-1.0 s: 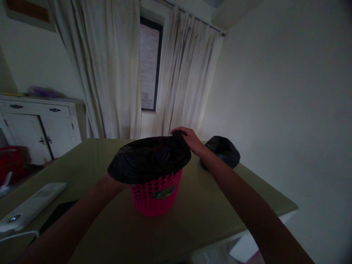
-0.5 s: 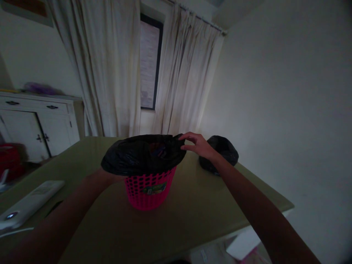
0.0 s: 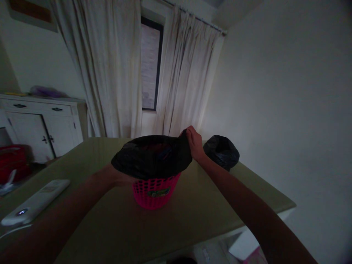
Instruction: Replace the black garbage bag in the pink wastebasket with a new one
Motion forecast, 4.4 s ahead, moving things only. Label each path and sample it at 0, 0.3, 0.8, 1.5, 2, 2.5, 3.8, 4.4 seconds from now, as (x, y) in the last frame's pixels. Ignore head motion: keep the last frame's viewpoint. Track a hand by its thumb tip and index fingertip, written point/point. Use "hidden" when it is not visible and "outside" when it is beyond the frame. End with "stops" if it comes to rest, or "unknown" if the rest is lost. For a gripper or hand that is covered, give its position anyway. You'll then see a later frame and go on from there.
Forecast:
filled black garbage bag: (153, 156) (160, 151) (170, 135) (167, 147) (156, 146) (151, 153) (150, 149) (151, 153)
left hand: (155, 170)/(157, 161) (162, 168)/(159, 168) (152, 162)/(154, 145) (148, 128)/(145, 128) (148, 98)/(152, 81) (131, 126)/(143, 131) (132, 131)/(134, 117) (142, 134)/(145, 126)
right hand: (185, 129)/(184, 136) (176, 107)/(177, 118) (206, 60)/(205, 59) (226, 100)/(226, 98) (146, 160)/(144, 136) (153, 155)/(153, 146) (145, 128)/(148, 132) (137, 140)/(142, 143)

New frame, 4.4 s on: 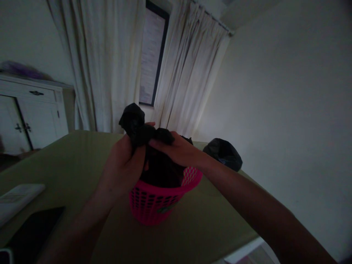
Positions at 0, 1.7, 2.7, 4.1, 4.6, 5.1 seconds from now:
filled black garbage bag: (159, 161) (160, 163) (203, 131) (211, 183) stops
empty black garbage bag: (224, 154) (224, 154) (224, 154) (254, 93) (227, 103) (163, 126)
pink plastic wastebasket: (157, 196) (157, 196) (152, 174) (155, 178) (150, 187) (150, 187)
left hand: (148, 136)/(151, 125) (136, 132)/(107, 109) (168, 189)/(162, 190) (172, 185)/(171, 180) (140, 134)/(117, 105) (112, 121)/(125, 121)
right hand: (144, 146)/(147, 148) (179, 161)/(173, 138) (213, 114)/(212, 113) (316, 51)/(295, 50) unknown

